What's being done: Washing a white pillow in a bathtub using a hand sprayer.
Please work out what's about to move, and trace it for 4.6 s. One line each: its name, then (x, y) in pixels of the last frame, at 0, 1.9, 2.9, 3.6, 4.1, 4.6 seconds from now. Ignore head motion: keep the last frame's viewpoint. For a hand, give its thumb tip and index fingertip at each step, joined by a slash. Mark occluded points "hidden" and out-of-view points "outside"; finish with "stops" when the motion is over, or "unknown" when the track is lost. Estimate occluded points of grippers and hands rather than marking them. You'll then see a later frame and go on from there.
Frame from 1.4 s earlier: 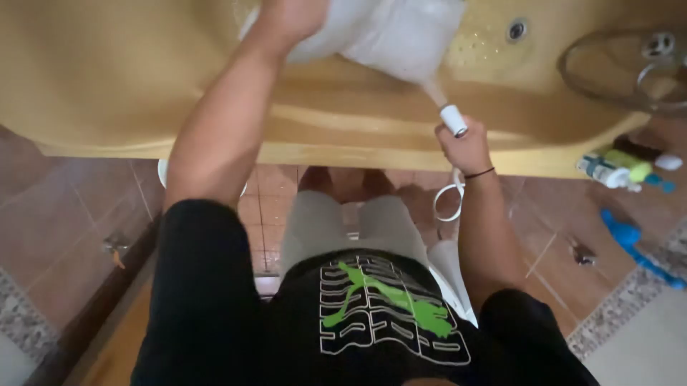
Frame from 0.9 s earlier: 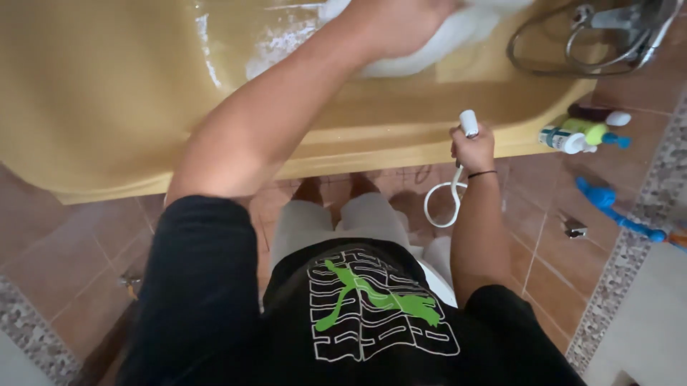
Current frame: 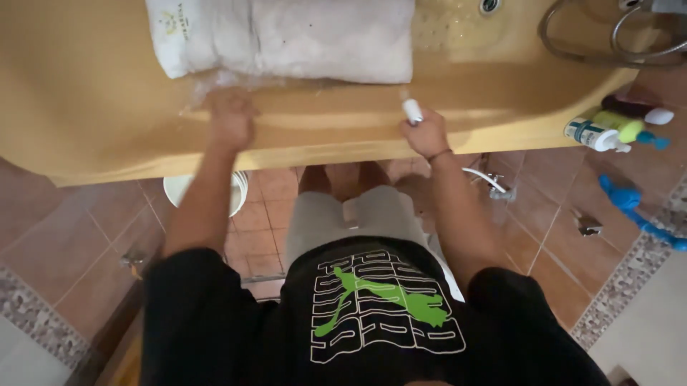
white hand sprayer: (412, 112) (421, 112) (401, 118) (385, 106) (361, 119) (321, 111)
left hand: (248, 116)/(251, 109) (362, 62)/(353, 34) (361, 66)/(365, 36) (354, 65)/(335, 50) (283, 51)/(249, 36) (269, 47)/(244, 39)
right hand: (405, 121)/(409, 122) (406, 114)/(410, 116) (391, 116)/(396, 116) (368, 112)/(376, 114) (350, 123)/(355, 120) (308, 116)/(313, 111)

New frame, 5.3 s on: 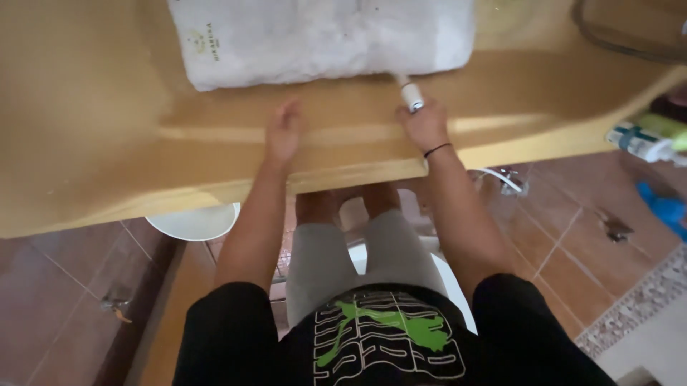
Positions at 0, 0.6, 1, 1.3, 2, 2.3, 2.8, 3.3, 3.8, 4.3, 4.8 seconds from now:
white hand sprayer: (412, 98) (426, 119) (445, 116) (346, 144) (446, 114) (359, 133) (387, 126) (398, 123) (425, 116) (354, 142) (323, 158)
left hand: (288, 110)/(290, 98) (372, 192)/(366, 144) (350, 167)/(353, 137) (343, 172)/(335, 150) (353, 168)/(357, 137) (355, 177)/(357, 149) (354, 170)/(359, 137) (355, 168)/(361, 136) (355, 171)/(359, 138) (360, 175)/(349, 149) (367, 161)/(344, 149)
right hand: (396, 111)/(405, 110) (417, 126)/(421, 125) (438, 124)/(443, 123) (341, 153)/(346, 150) (438, 125)/(440, 125) (357, 142)/(365, 132) (383, 135)/(386, 126) (391, 131)/(396, 125) (420, 124)/(427, 123) (343, 153)/(355, 151) (319, 171)/(323, 159)

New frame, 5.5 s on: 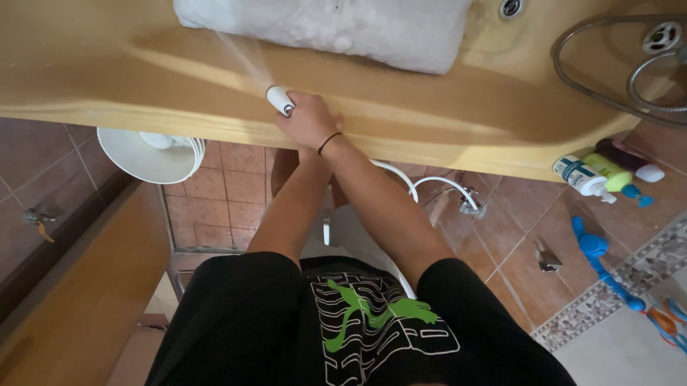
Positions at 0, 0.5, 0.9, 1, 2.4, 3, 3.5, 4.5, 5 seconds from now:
white hand sprayer: (280, 102) (284, 87) (327, 66) (358, 61) (444, 113) (387, 127) (406, 95) (384, 108) (381, 106)
left hand: (343, 137)/(322, 124) (334, 153)/(322, 130) (324, 152)/(328, 126) (320, 156)/(336, 113) (325, 143)/(337, 110) (369, 44)/(386, 49) (368, 50)/(380, 63) (359, 11)/(369, 12) (346, 12)/(358, 24)
right hand: (279, 115)/(283, 107) (275, 98)/(283, 97) (318, 77)/(325, 71) (349, 72)/(354, 63) (427, 116)/(438, 120) (375, 134)/(380, 132) (385, 110)/(394, 115) (367, 119)/(379, 122) (365, 117)/(376, 119)

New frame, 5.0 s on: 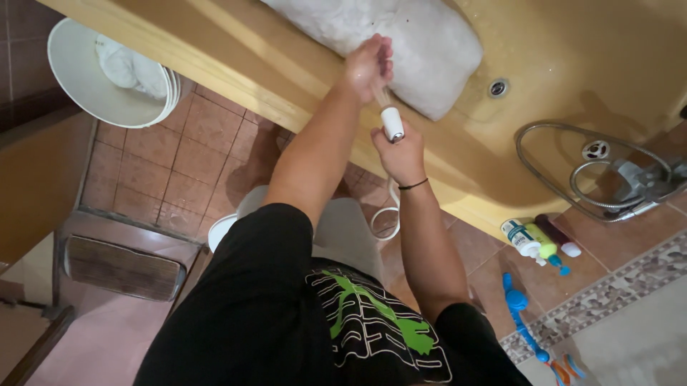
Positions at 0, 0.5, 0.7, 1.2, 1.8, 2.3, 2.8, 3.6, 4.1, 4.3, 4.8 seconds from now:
white hand sprayer: (392, 124) (386, 120) (391, 119) (391, 96) (383, 101) (395, 86) (407, 115) (211, 169) (181, 156) (174, 150) (168, 135)
left hand: (379, 34)/(386, 48) (363, 32)/(372, 39) (352, 49)/(359, 70) (373, 109)/(396, 116) (385, 120)/(380, 122) (389, 113)/(396, 110) (308, 163)/(308, 148) (118, 216)/(112, 207) (101, 218)/(99, 209) (117, 188)/(118, 180) (118, 104)/(109, 89)
right hand: (374, 129)/(383, 135) (370, 126)/(378, 131) (372, 124)/(380, 131) (393, 85)/(396, 99) (387, 42)/(380, 48) (379, 98)/(381, 100) (401, 117)/(400, 118) (207, 179)/(209, 170) (175, 168)/(184, 156) (168, 164)/(179, 154) (161, 144)/(171, 140)

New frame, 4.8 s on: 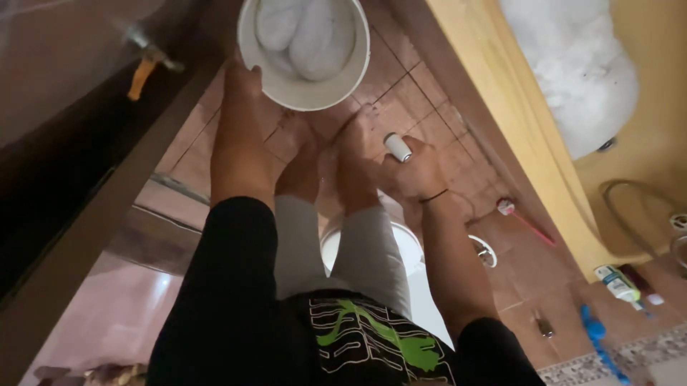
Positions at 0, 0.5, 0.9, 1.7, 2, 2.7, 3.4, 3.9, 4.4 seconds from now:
white hand sprayer: (397, 148) (394, 153) (397, 151) (395, 135) (389, 133) (460, 175) (565, 187) (575, 207) (582, 211)
white plastic bucket: (304, 46) (328, 60) (336, 67) stops
wet white bundled cloth: (306, 34) (321, 47) (333, 55) (341, 53) (333, 56) (337, 63) (337, 63) hidden hidden
left hand: (261, 71)/(251, 50) (295, 100)/(291, 83) (314, 125)/(301, 107) (338, 49)/(308, 14) (324, 40)/(302, 8) (364, 112)/(363, 96) (526, 144)/(538, 134) (553, 135)/(581, 118) (544, 137)/(575, 123)
right hand: (388, 157)/(395, 153) (372, 156)/(387, 158) (378, 157)/(391, 158) (384, 137)/(393, 137) (381, 138)/(385, 134) (440, 180)/(450, 165) (559, 186)/(560, 186) (571, 201)/(569, 205) (582, 204)/(579, 206)

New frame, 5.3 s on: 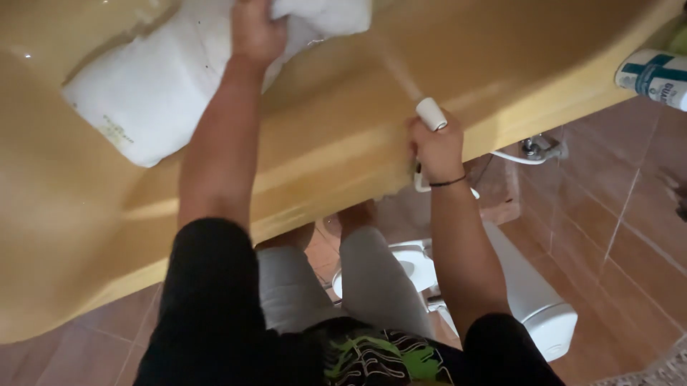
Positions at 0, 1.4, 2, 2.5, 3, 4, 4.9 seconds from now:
white pillow with logo: (199, 64) (226, 42) (191, 74) (174, 75) (180, 72) (227, 73) (147, 118)
white hand sprayer: (432, 115) (412, 153) (341, 159) (407, 149) (413, 162) (326, 205) (267, 218)
left hand: (284, 18)/outside (108, 58)/(69, 45) (200, 113)/(181, 98) (332, 39)/(325, 12) (308, 37)/(295, 21) (161, 131)/(151, 137) (183, 209)/(198, 204)
right hand: (413, 124)/(411, 126) (395, 159)/(401, 161) (330, 172)/(336, 164) (389, 153)/(394, 152) (395, 169)/(399, 169) (313, 215)/(315, 209) (264, 231)/(271, 223)

